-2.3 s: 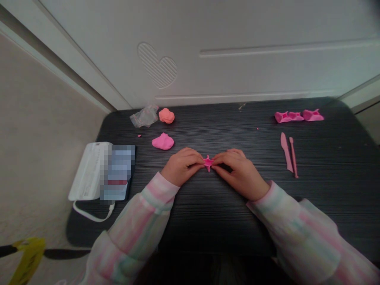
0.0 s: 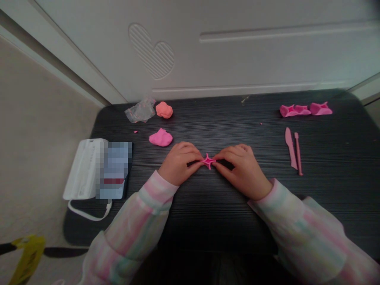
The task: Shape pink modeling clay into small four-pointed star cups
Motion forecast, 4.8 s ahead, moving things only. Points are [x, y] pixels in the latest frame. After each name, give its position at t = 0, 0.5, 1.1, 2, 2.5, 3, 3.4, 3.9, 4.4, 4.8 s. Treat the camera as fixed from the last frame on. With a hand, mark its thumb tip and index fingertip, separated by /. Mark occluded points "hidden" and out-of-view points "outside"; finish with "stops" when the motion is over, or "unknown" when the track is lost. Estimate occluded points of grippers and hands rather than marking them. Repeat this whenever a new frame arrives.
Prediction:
left hand: [205, 163]/[204, 162] [206, 163]/[203, 163] [204, 163]/[204, 160] [204, 165]/[203, 163] [203, 159]/[205, 149] [205, 158]/[208, 156] [208, 162]/[212, 163] [210, 158]/[213, 160] [206, 161]/[210, 156] [207, 162]/[210, 156]
right hand: [214, 163]/[213, 162] [213, 163]/[213, 164] [213, 164]/[211, 161] [212, 166]/[210, 163] [216, 162]/[216, 159] [224, 162]/[218, 155] [221, 165]/[214, 162] [220, 165]/[214, 162] [221, 161]/[215, 158] [220, 162]/[215, 158]

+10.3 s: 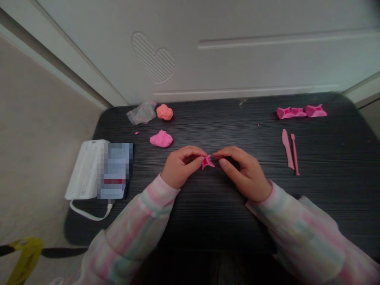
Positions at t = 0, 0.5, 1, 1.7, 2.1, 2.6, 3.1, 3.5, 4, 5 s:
left hand: [205, 160]/[209, 159] [207, 165]/[206, 155] [205, 162]/[205, 160] [204, 163]/[205, 161] [204, 163]/[205, 161] [205, 163]/[205, 161] [206, 163]/[205, 157] [208, 165]/[208, 157] [207, 164]/[207, 155] [209, 163]/[208, 149]

